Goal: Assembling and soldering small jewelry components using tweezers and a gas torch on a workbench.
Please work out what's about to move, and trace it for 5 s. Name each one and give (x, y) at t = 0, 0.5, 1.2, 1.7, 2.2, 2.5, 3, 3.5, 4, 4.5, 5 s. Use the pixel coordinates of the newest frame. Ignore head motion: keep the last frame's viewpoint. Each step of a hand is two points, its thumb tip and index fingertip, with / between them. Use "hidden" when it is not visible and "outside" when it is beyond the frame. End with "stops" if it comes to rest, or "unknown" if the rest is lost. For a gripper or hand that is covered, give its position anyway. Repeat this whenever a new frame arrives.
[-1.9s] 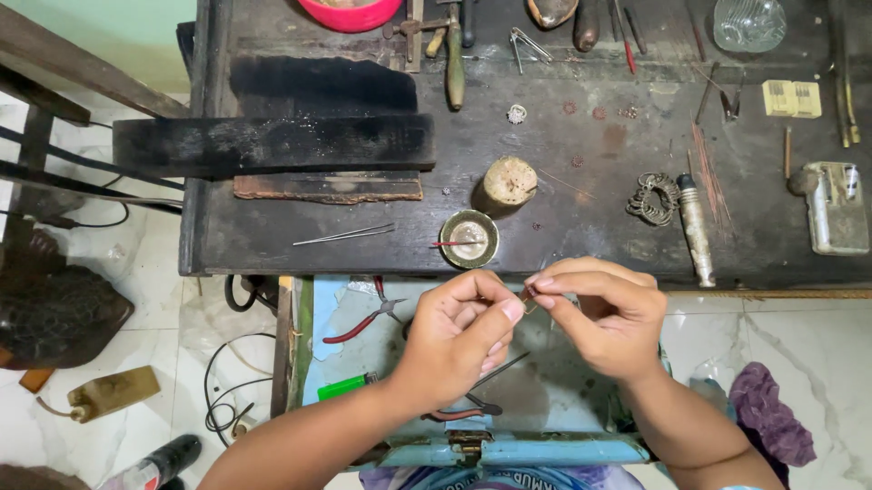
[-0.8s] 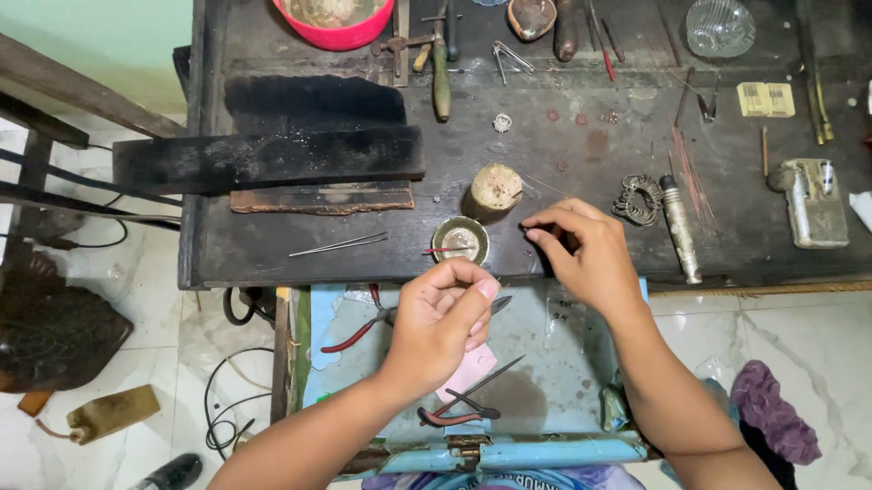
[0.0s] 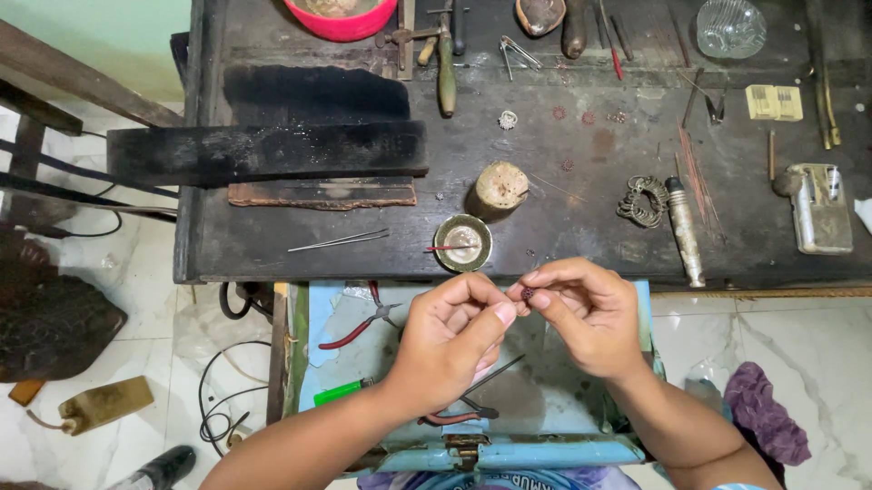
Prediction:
small copper filigree setting: (527, 293) (523, 299) (521, 303) (520, 302) (521, 306) (523, 314) (523, 316) (523, 316) (524, 311) (510, 247) (516, 253)
left hand: (509, 309)/(503, 319) (508, 305)/(501, 316) (508, 306)/(500, 314) (508, 304)/(500, 312) (510, 305)/(503, 316) (510, 312)/(506, 319) (511, 314)/(505, 322) (510, 315)/(506, 324) (510, 313)/(504, 321) (482, 282)/(490, 284) (497, 289)/(503, 291)
right hand: (533, 296)/(531, 283) (532, 302)/(530, 296) (530, 305)/(532, 298) (530, 303)/(531, 299) (530, 305)/(532, 303) (533, 312)/(535, 315) (535, 314)/(536, 315) (535, 313)/(536, 314) (535, 308)/(538, 309) (518, 245)/(515, 241) (500, 292)/(504, 279)

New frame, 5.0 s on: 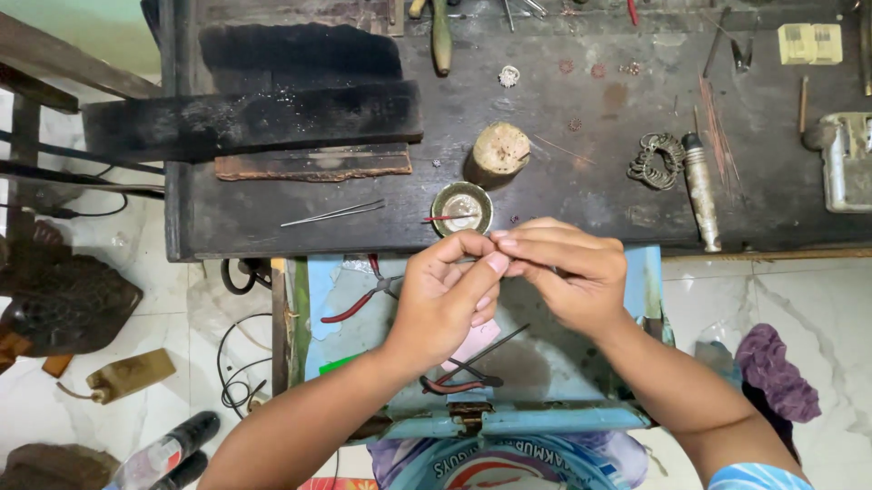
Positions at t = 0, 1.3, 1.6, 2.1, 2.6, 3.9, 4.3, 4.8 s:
short thin copper wire: hidden hidden (530, 278) hidden hidden (524, 319) stops
pliers with dark red and black handles: (463, 382) (486, 283) (493, 300) (496, 297) (494, 301) (494, 323) stops
left hand: (496, 260)/(502, 261) (509, 294)/(524, 271) (510, 311)/(523, 289) (505, 303)/(513, 278) (506, 311)/(512, 289) (509, 338)/(519, 312) stops
right hand: (498, 263)/(502, 249) (546, 267)/(551, 250) (536, 290)/(541, 273) (529, 283)/(534, 271) (527, 292)/(529, 276) (524, 324)/(528, 310) (524, 326)/(528, 315) (524, 331)/(528, 317)

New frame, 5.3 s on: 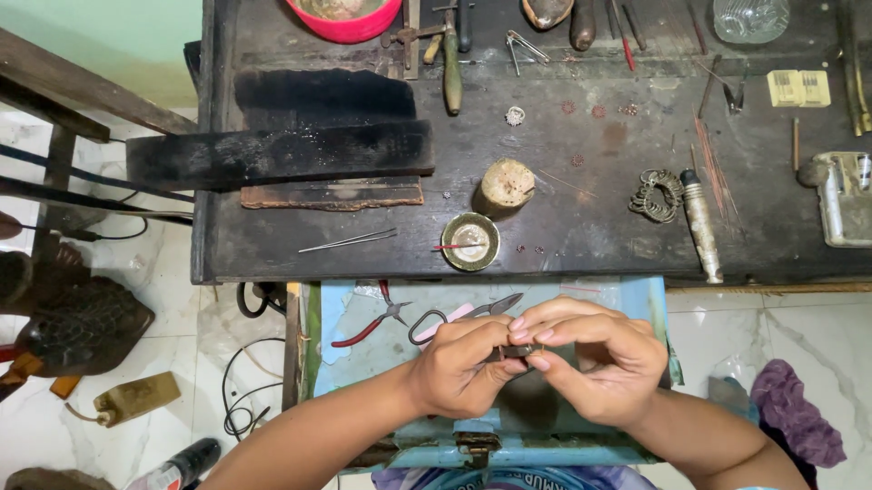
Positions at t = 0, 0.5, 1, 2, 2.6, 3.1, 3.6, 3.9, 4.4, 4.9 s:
short thin copper wire: (535, 348) (542, 351) (536, 355) (546, 312) (548, 281) (524, 294) (519, 296) (519, 298) (519, 301) hidden
pliers with dark red and black handles: (504, 353) (503, 356) (503, 359) (504, 327) (478, 401) stops
left hand: (517, 365)/(526, 346) (513, 368)/(522, 348) (516, 370)/(515, 360) (516, 341)/(516, 339) (528, 316)/(533, 308) (516, 300)/(517, 300) (509, 291)/(521, 290) (511, 294)/(523, 293) (510, 299)/(522, 296) (499, 233)/(506, 230)
right hand: (534, 357)/(544, 343) (532, 370)/(545, 342) (537, 364)/(546, 349) (550, 322)/(556, 308) (541, 289)/(555, 277) (527, 301)/(534, 292) (522, 302)/(536, 281) (522, 304)/(539, 284) (520, 304)/(519, 296) (541, 263)/(540, 243)

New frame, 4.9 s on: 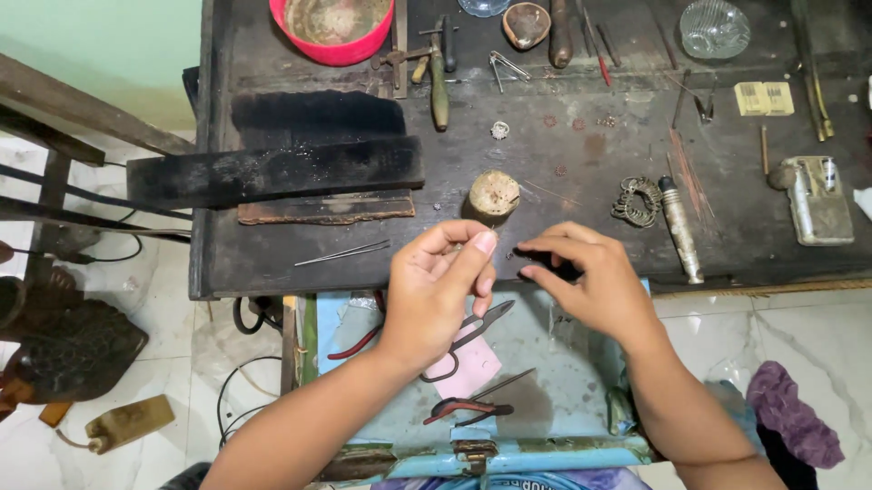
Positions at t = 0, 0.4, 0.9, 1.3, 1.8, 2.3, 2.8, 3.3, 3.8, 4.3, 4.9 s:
small copper filigree setting: (514, 252) (514, 267) (532, 296) (529, 301) (525, 302) (524, 306) (529, 316) (529, 310) (525, 311) (527, 309) (530, 318)
left hand: (486, 241)/(492, 238) (498, 275)/(500, 272) (518, 308)/(519, 314) (518, 307)/(516, 315) (517, 305)/(516, 315) (516, 308)/(514, 315) (520, 316)/(518, 323) (519, 315)/(520, 320) (517, 309)/(517, 318) (518, 308)/(520, 316) (519, 317)/(519, 324)
right hand: (528, 270)/(526, 251) (521, 270)/(521, 256) (535, 300)/(538, 287) (530, 306)/(531, 295) (528, 306)/(531, 297) (528, 307)/(537, 306) (537, 314)/(544, 320) (533, 313)/(541, 310) (530, 313)/(538, 310) (532, 316)/(542, 310) (540, 318)/(545, 321)

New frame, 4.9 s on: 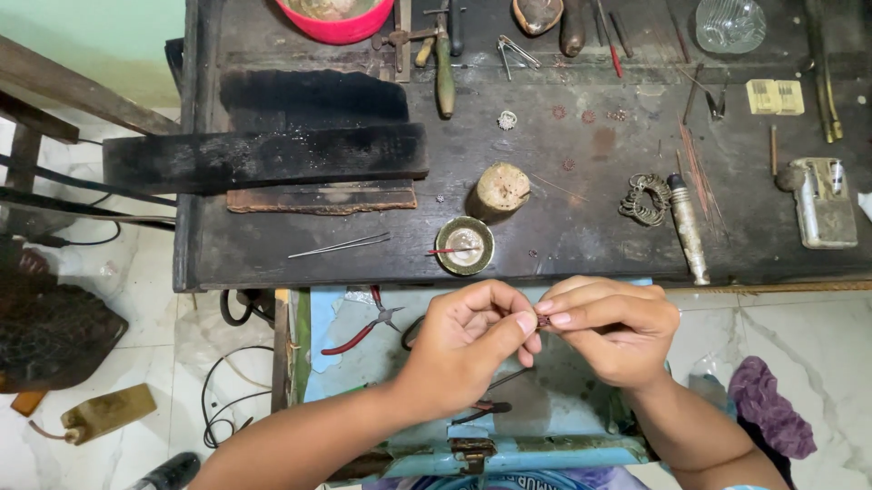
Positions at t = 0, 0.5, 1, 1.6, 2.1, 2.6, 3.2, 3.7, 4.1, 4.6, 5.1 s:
left hand: (530, 319)/(530, 327) (534, 324)/(531, 328) (541, 332)/(537, 300) (539, 336)/(538, 318) (541, 337)/(539, 321) (542, 339)/(539, 319) (538, 336)/(541, 321) (539, 336)/(539, 321) (543, 336)/(539, 316) (540, 333)/(538, 312) (544, 337)/(538, 309)
right hand: (552, 320)/(557, 324) (551, 320)/(557, 324) (562, 320)/(564, 313) (556, 326)/(560, 317) (555, 327)/(559, 321) (557, 328)/(562, 319) (556, 326)/(559, 322) (554, 326)/(559, 322) (557, 327)/(575, 306) (553, 323)/(561, 310) (552, 321)/(555, 312)

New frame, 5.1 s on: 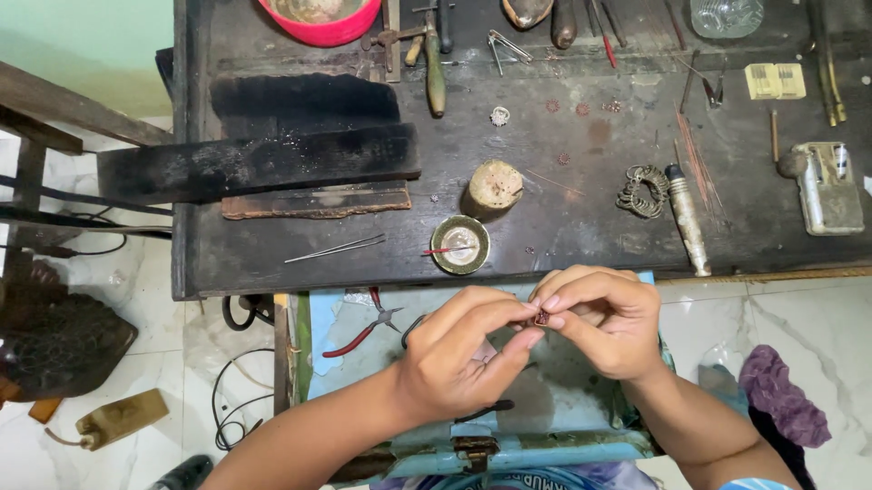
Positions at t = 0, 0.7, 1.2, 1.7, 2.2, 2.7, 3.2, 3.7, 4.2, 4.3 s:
small copper filigree setting: (541, 318) (553, 307) (550, 309) (547, 308) (538, 307) (525, 306) (525, 310) (524, 315) (524, 307) (525, 307)
left hand: (535, 334)/(528, 306) (429, 272)/(418, 244) (428, 268)/(424, 247) (433, 270)/(425, 250) (531, 320)/(536, 295) (513, 316)/(519, 301) (508, 321)/(515, 308) (507, 325)/(514, 315) (504, 323)/(512, 305) (507, 325)/(514, 307)
right hand: (546, 317)/(549, 307) (556, 319)/(558, 305) (558, 319)/(561, 307) (553, 316)/(554, 304) (545, 311)/(550, 304) (531, 311)/(535, 302) (529, 318)/(531, 311) (528, 322)/(529, 315) (534, 312)/(532, 302) (534, 312)/(530, 301)

